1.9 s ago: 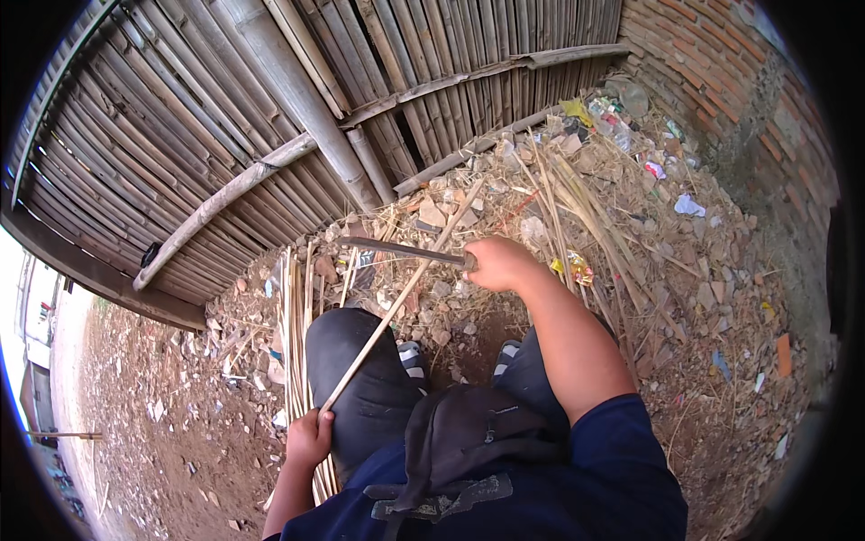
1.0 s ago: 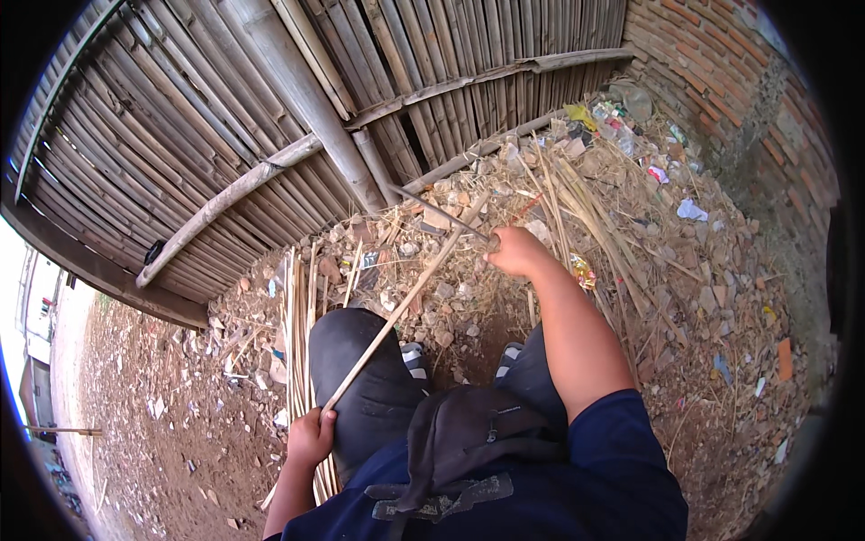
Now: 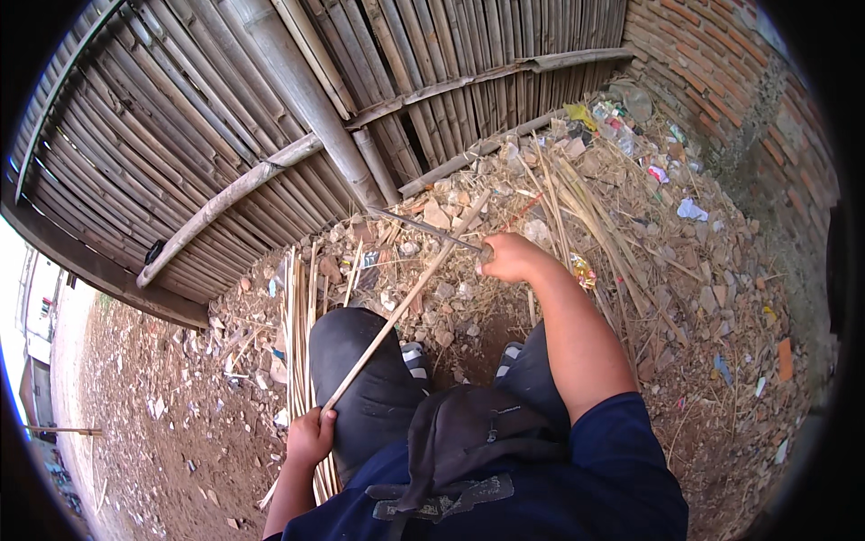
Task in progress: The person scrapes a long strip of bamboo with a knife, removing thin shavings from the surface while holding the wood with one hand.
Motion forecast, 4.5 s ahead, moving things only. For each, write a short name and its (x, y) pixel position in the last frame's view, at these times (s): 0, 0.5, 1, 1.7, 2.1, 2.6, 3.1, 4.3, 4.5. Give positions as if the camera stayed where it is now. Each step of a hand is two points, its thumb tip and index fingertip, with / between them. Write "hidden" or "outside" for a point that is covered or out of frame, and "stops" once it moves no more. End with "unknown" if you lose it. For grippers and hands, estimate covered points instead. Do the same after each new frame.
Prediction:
long metal knife: (438, 234) (434, 236) (431, 235) (440, 223) (451, 213) (423, 248) (422, 249) (428, 244) (433, 232)

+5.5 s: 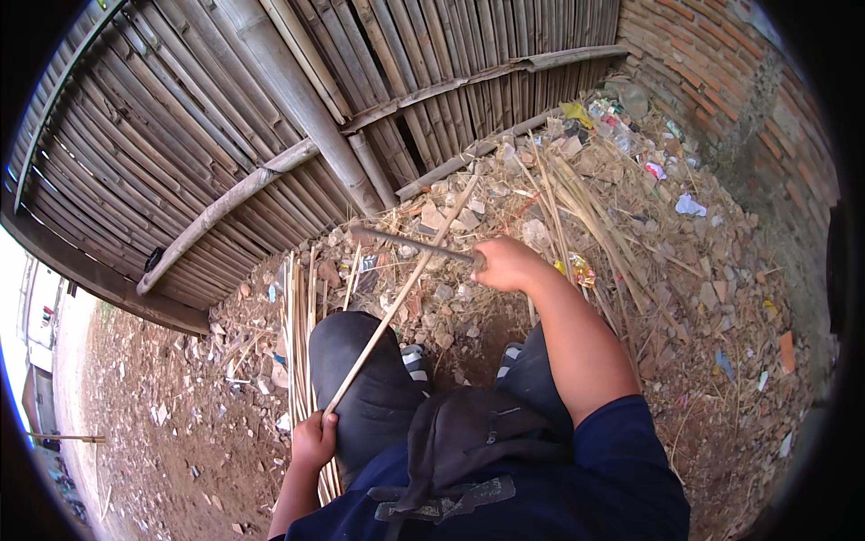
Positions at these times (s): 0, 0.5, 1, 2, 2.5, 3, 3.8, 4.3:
long metal knife: (426, 248) (453, 207) (429, 242) (458, 205) (441, 230) (413, 266) (414, 262) (455, 203)
right hand: (475, 276)/(479, 260) (495, 251)/(501, 235) (480, 274)/(486, 260) (496, 246)/(505, 228) (484, 265)/(490, 250) (469, 289)/(473, 277) (471, 286)/(474, 270) (494, 252)/(501, 235)

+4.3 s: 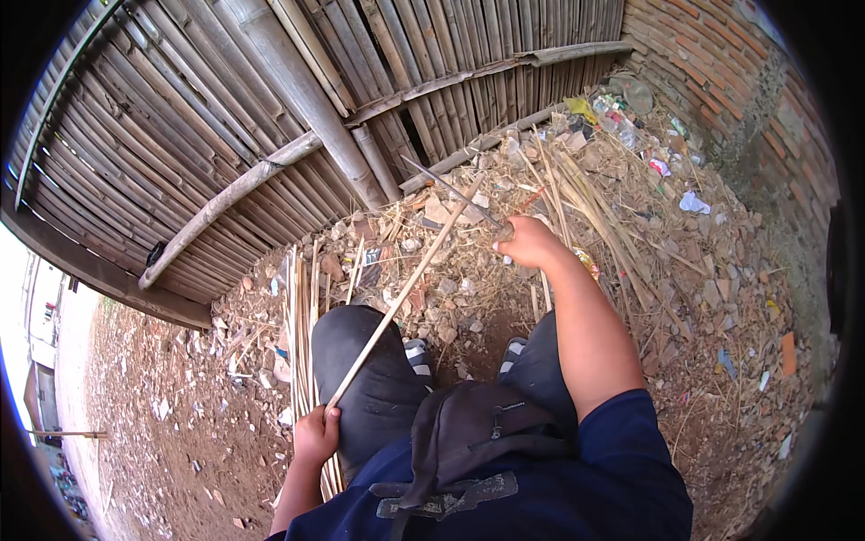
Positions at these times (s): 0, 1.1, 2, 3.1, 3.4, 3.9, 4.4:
long metal knife: (459, 196) (436, 231) (452, 219) (405, 272) (469, 188) (421, 240) (416, 249)
right hand: (499, 246)/(506, 229) (486, 267)/(490, 245) (493, 260)/(497, 243) (469, 279)/(469, 270) (499, 237)/(503, 230) (474, 270)/(479, 255) (472, 274)/(475, 263)

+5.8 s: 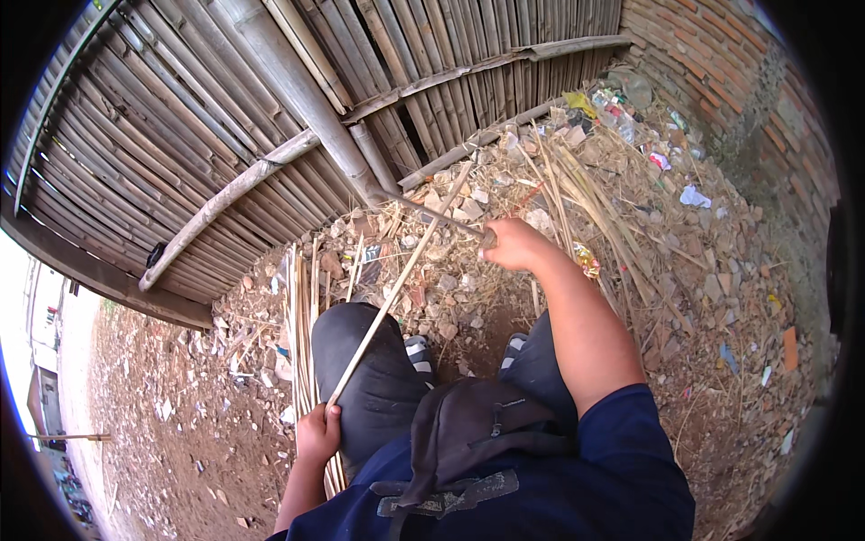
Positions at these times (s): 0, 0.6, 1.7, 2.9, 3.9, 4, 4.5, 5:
long metal knife: (441, 218) (453, 192) (429, 229) (440, 216) (417, 246) (402, 272) (396, 279) (413, 243)
right hand: (483, 256)/(488, 233) (493, 242)/(500, 223) (481, 264)/(484, 243) (484, 257)/(491, 232) (473, 270)/(476, 261) (469, 275)/(471, 267) (461, 279)/(463, 272) (466, 272)/(474, 265)

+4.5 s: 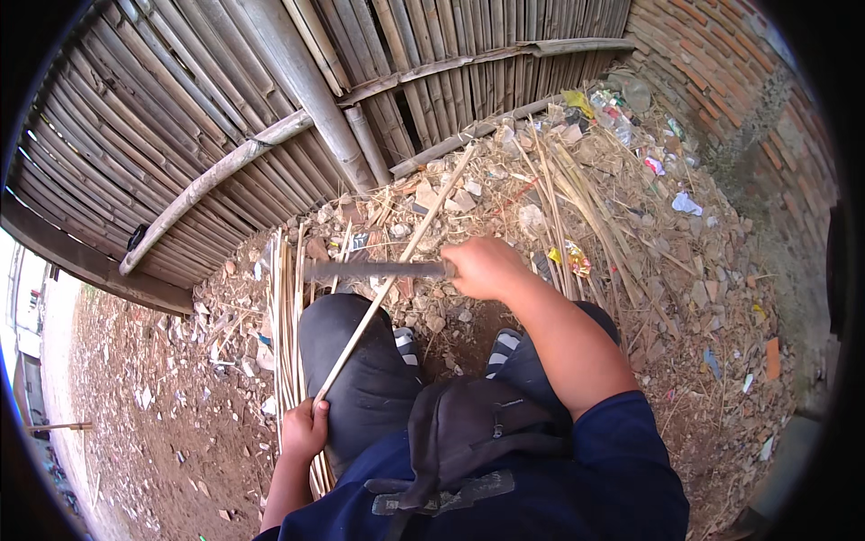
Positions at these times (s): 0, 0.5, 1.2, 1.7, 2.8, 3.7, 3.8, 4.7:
long metal knife: (392, 269) (411, 232) (394, 273) (383, 258) (438, 205) (396, 266) (408, 228) (401, 241)
long thin bamboo strip: (378, 299) (382, 305) (376, 329) (378, 318) (372, 301) stops
right hand: (460, 273)/(462, 266) (465, 266)/(474, 259) (457, 280)/(461, 261) (444, 273)/(448, 258) (471, 252)/(475, 234) (460, 277)/(457, 264) (465, 265)/(464, 252) (459, 274)/(460, 255)

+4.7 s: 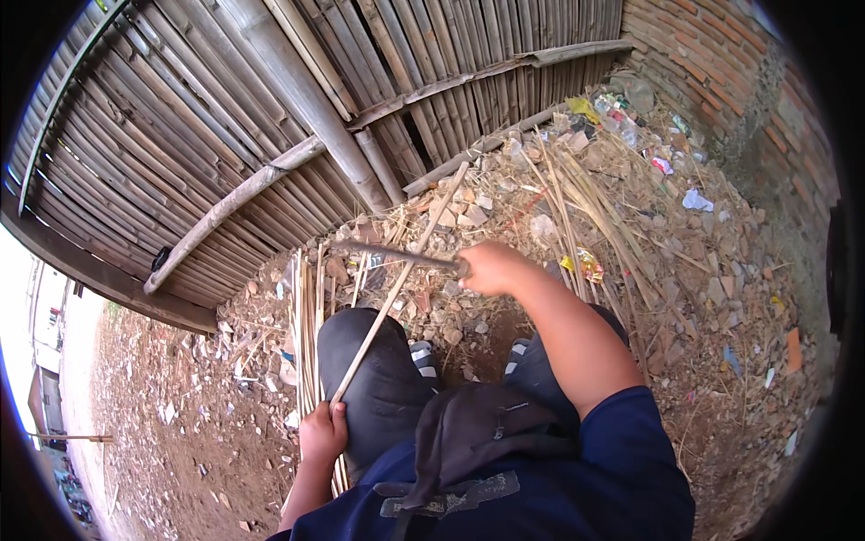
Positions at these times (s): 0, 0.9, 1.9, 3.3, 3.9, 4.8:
long metal knife: (409, 257) (436, 222) (406, 275) (435, 221) (433, 223) (417, 262)
right hand: (465, 285)/(467, 267) (473, 263)/(478, 256) (468, 288)/(466, 280) (476, 259)/(482, 251) (474, 264)/(476, 253) (462, 288)/(467, 277)

